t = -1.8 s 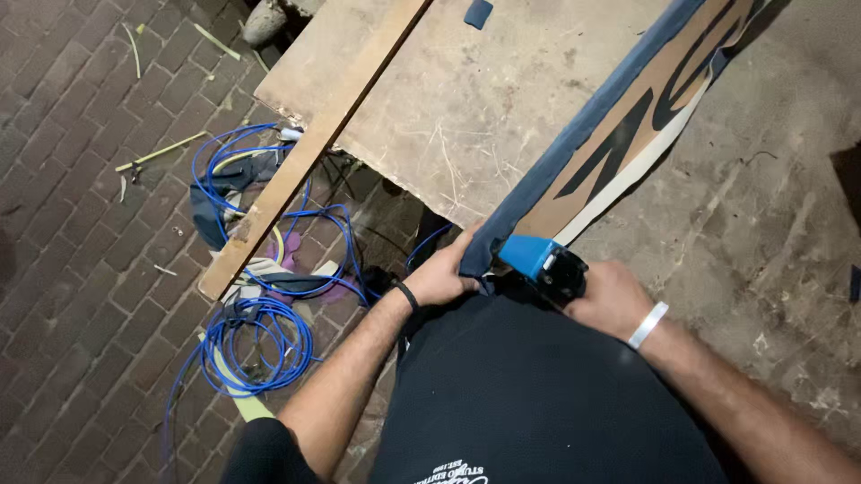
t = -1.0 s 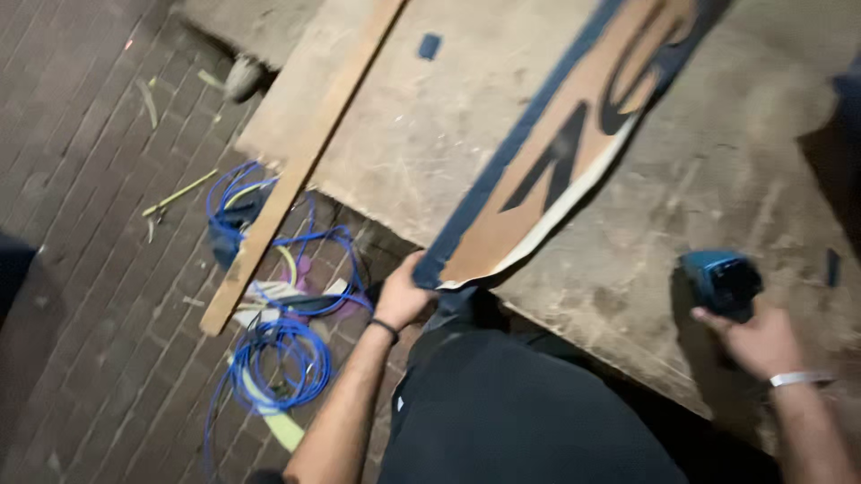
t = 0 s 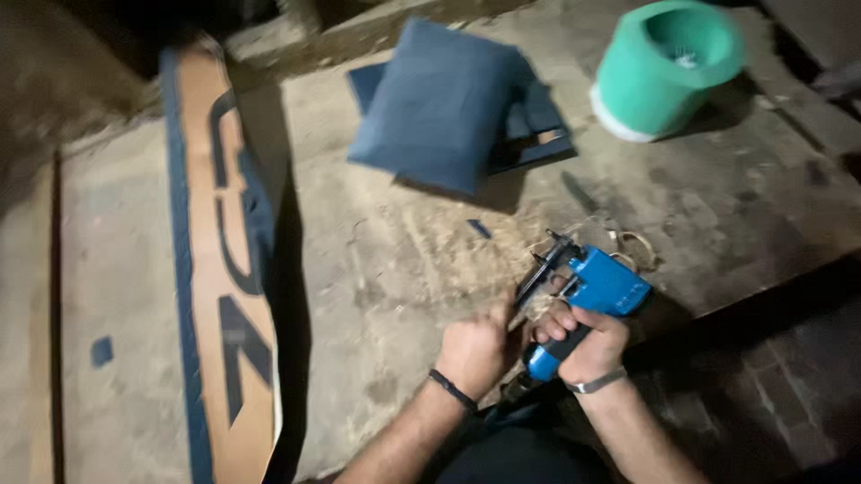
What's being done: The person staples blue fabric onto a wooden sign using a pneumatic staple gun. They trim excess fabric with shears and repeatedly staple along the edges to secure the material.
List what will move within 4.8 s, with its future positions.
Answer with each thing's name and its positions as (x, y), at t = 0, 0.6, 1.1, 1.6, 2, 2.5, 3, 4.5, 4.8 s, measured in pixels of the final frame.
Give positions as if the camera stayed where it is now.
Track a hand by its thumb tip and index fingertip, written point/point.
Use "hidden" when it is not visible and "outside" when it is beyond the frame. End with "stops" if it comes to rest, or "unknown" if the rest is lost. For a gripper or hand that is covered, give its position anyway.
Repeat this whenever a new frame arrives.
blue pneumatic staple gun: (581, 293) (635, 200) (610, 219) (622, 205) (622, 200) (632, 192) (636, 186) (612, 175) (549, 213)
strip of metal staples: hidden hidden hidden hidden hidden (668, 109) (677, 115) (672, 135) (672, 135)
left hand: (531, 330)/(513, 280) (622, 262)/(606, 236) (598, 276)/(583, 258) (618, 260)/(602, 248) (622, 255)/(606, 242) (626, 247)/(611, 232) (633, 239)/(616, 229) (630, 247)/(609, 238) (521, 304)/(518, 288)
right hand: (582, 312)/(560, 296) (694, 177)/(694, 174) (665, 46)/(671, 36) (662, 55)/(660, 52) (647, 56)/(660, 46) (698, 86)/(684, 97) (687, 109)/(686, 105) (626, 158)/(598, 181) (545, 195)/(533, 215)

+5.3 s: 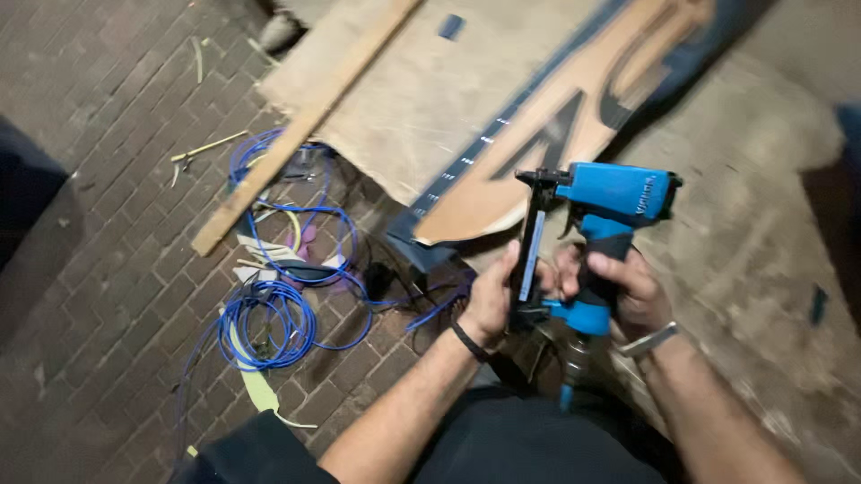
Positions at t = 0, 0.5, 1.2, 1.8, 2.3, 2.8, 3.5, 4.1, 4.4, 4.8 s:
blue pneumatic staple gun: (595, 231) (458, 229) (664, 247) (659, 346) stops
long wooden panel with blue fabric: (599, 97) (567, 89) (581, 82) (617, 126) (646, 166) (623, 184) (554, 154) (527, 146) (531, 162) (519, 172)
left hand: (514, 241)/(547, 281) (410, 248)/(397, 239) (391, 212)/(377, 206) (445, 302)/(447, 304) (532, 379)/(526, 365) (645, 194)/(665, 103) (443, 239)/(451, 184) (563, 75)/(564, 67) (558, 88)/(567, 57) (603, 36)/(608, 46)
right hand: (594, 256)/(574, 261) (415, 230)/(420, 207) (613, 247)/(656, 221) (620, 126)/(594, 127) (656, 162)/(658, 161) (721, 275)/(720, 222) (546, 155)/(519, 136) (534, 131)/(557, 99) (662, 56)/(633, 62) (673, 50)/(655, 54)

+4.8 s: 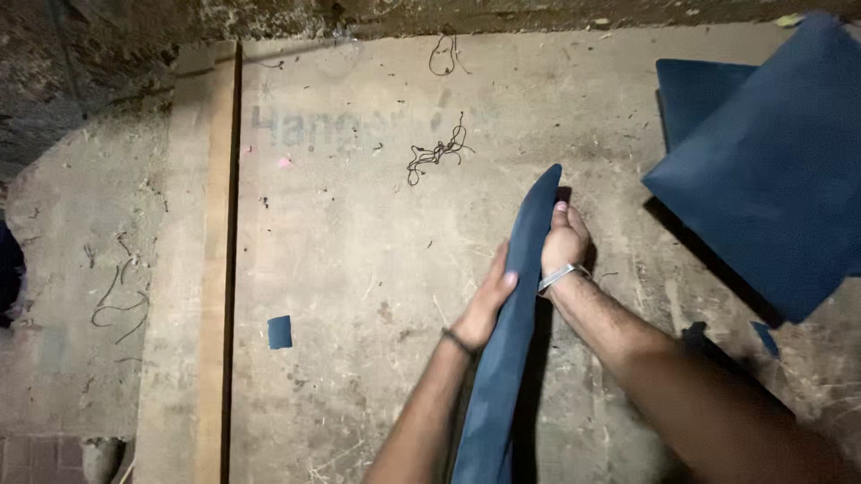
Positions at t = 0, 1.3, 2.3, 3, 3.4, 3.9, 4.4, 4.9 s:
blue pneumatic staple gun: (720, 360) (686, 398) (576, 236) (643, 302) (643, 302) (643, 302) (625, 292) (583, 272)
long wooden panel with blue fabric: (500, 363) (488, 352) (490, 340) (510, 353) (513, 374) (505, 363) (495, 364) (493, 368)
left hand: (514, 275)/(505, 243) (517, 259)/(509, 199) (513, 264)/(505, 196) (558, 250)/(520, 204) (516, 364)/(497, 323) (560, 274)/(534, 226) (509, 314)/(496, 251) (505, 319)/(491, 251)
right hand: (565, 204)/(545, 207) (660, 429)/(714, 386) (574, 258)/(589, 249) (554, 287)/(541, 284) (564, 274)/(542, 276) (540, 271)/(528, 276) (610, 320)/(634, 264) (569, 296)/(587, 296)

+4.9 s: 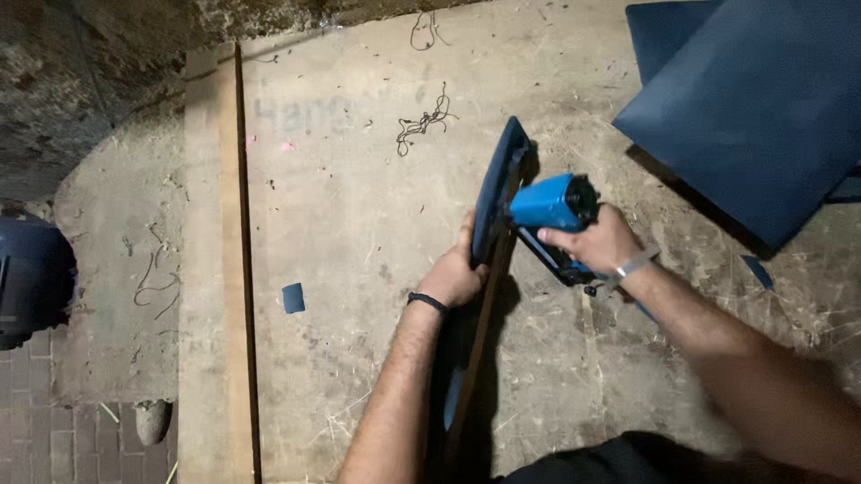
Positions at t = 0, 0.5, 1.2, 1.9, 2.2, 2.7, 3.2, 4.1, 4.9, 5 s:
blue pneumatic staple gun: (554, 215) (550, 249) (606, 278) (606, 278) (606, 278) (575, 279) (527, 310) (501, 385) (523, 402) (552, 399)
long wooden panel with blue fabric: (474, 316) (471, 312) (486, 336) (480, 350) (475, 359) (466, 350) (465, 353) (445, 389) (449, 382) (445, 377)
left hand: (483, 270)/(464, 205) (480, 276)/(464, 206) (470, 387)/(457, 345) (504, 300)/(479, 255) (472, 338)/(457, 276) (469, 332)/(455, 271) (473, 328)/(456, 273) (439, 436)/(419, 358) (434, 430)/(419, 365) (437, 414)/(422, 353)
right hand: (540, 241)/(561, 240) (555, 279)/(578, 284) (528, 284)/(506, 281) (505, 296)/(492, 293) (508, 315)/(522, 307) (570, 311)/(572, 295) (536, 352)/(546, 331) (509, 431)/(519, 417) (518, 446)/(520, 412) (545, 442)/(540, 388)

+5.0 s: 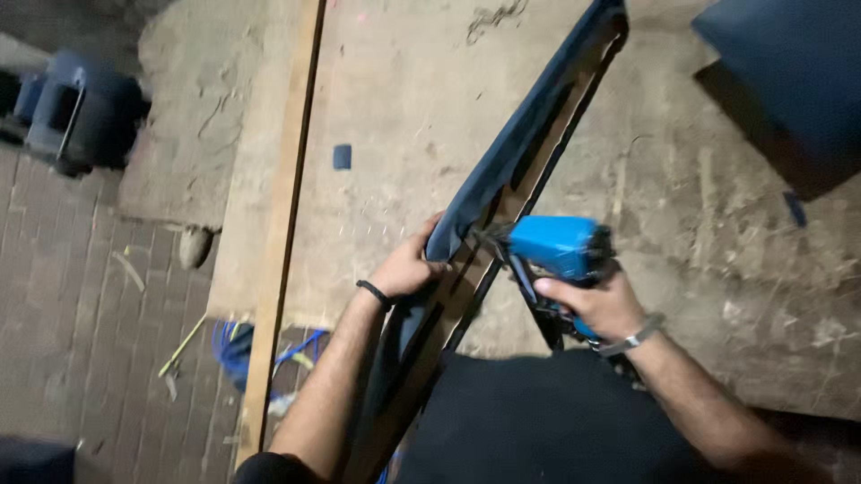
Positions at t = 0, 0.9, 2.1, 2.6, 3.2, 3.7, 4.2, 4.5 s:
blue pneumatic staple gun: (558, 262) (805, 282) outside outside (771, 207) (585, 203) (517, 186) (510, 201)
long wooden panel with blue fabric: (457, 255) (464, 222) (464, 222) (464, 222) (464, 222) (467, 241) (473, 230) (471, 230)
left hand: (445, 269)/(443, 214) (640, 226)/(642, 214) (603, 190)/(608, 184) outside (684, 228)/(689, 250) (468, 222)/(454, 212) (448, 251)/(431, 218) (451, 246)/(434, 213)
right hand: (543, 284)/(550, 244) (830, 306)/(797, 289) outside outside/(860, 252) (787, 221)/(768, 241) (572, 238)/(586, 239) (513, 216)/(526, 216) (508, 234)/(508, 228)

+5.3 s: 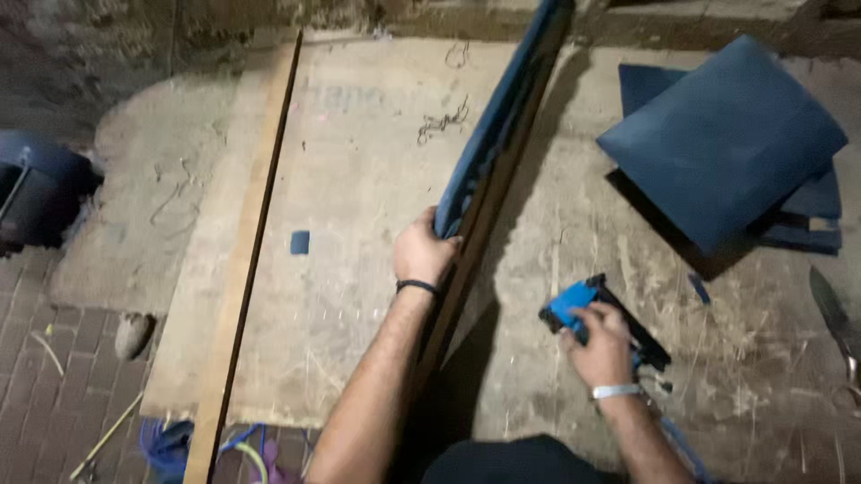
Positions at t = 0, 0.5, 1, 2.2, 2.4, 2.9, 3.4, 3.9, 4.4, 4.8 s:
blue pneumatic staple gun: (599, 320) (596, 331) (596, 331) (593, 319) (562, 287) (500, 240) (494, 292) (521, 336) stops
long wooden panel with blue fabric: (460, 222) (460, 222) (458, 231) (441, 237) (442, 237) (444, 233) (450, 229) (425, 248) (456, 257) (467, 252)
left hand: (458, 239)/(441, 210) (462, 244)/(437, 205) (431, 293)/(425, 258) (432, 280)/(412, 221) (435, 280)/(413, 221) (435, 279)/(415, 219) (442, 302)/(420, 217) (406, 349)/(395, 298) (400, 391)/(397, 341) (461, 342)/(447, 282)
right hand: (566, 332)/(575, 311) (483, 247)/(465, 252) (487, 234)/(474, 247) (577, 337)/(601, 299) (546, 294)/(562, 282) (491, 254)/(499, 237) (487, 304)/(496, 278) (456, 340)/(457, 333) (459, 327)/(445, 335) (456, 324)/(443, 331)

